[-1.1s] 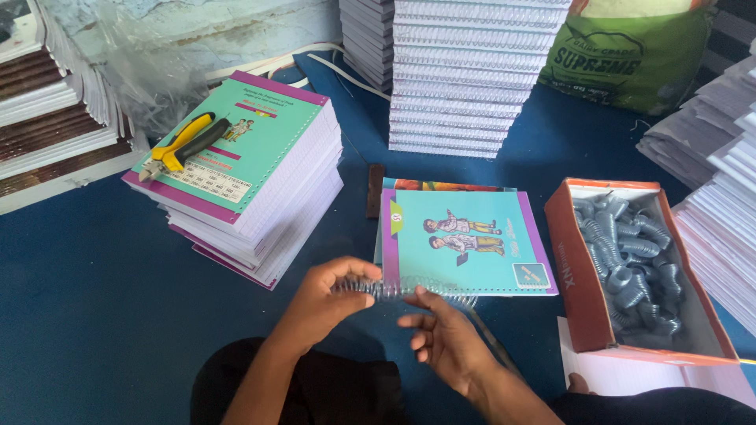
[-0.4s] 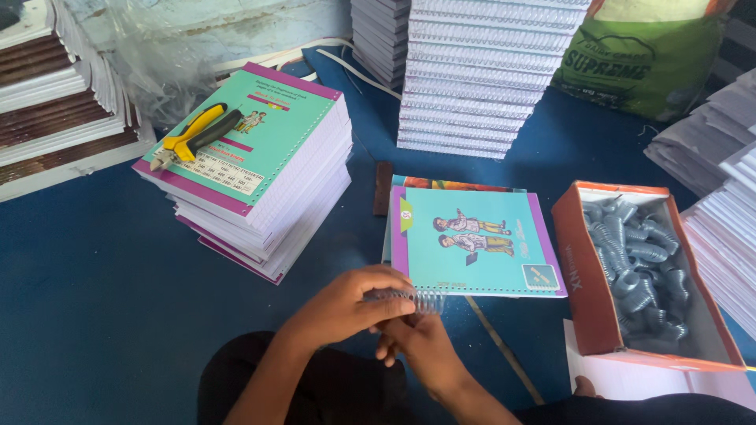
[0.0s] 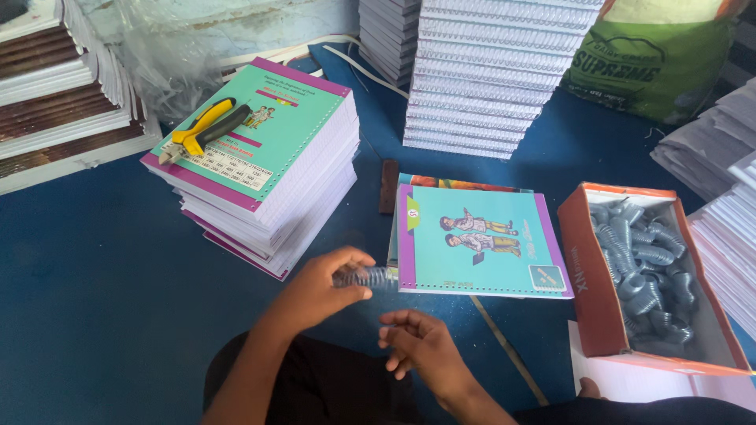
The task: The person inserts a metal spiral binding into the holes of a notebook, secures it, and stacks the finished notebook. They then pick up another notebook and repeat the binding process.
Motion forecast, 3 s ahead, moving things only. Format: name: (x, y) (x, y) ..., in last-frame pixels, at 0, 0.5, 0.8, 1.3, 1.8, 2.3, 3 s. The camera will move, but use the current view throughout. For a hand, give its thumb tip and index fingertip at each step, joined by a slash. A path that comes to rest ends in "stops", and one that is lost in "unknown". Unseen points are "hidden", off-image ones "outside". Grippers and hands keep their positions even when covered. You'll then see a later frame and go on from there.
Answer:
metal spiral binding coil: (366, 277) (378, 293) (374, 289) stops
left hand: (371, 294)/(373, 267) (380, 306)/(379, 293) (378, 297)/(379, 292) (375, 292)/(376, 293) (376, 295)/(380, 292) stops
right hand: (385, 330)/(382, 322) (396, 310)/(389, 314) (400, 301)/(389, 307) (404, 294)/(388, 296) (406, 295)/(386, 301) stops

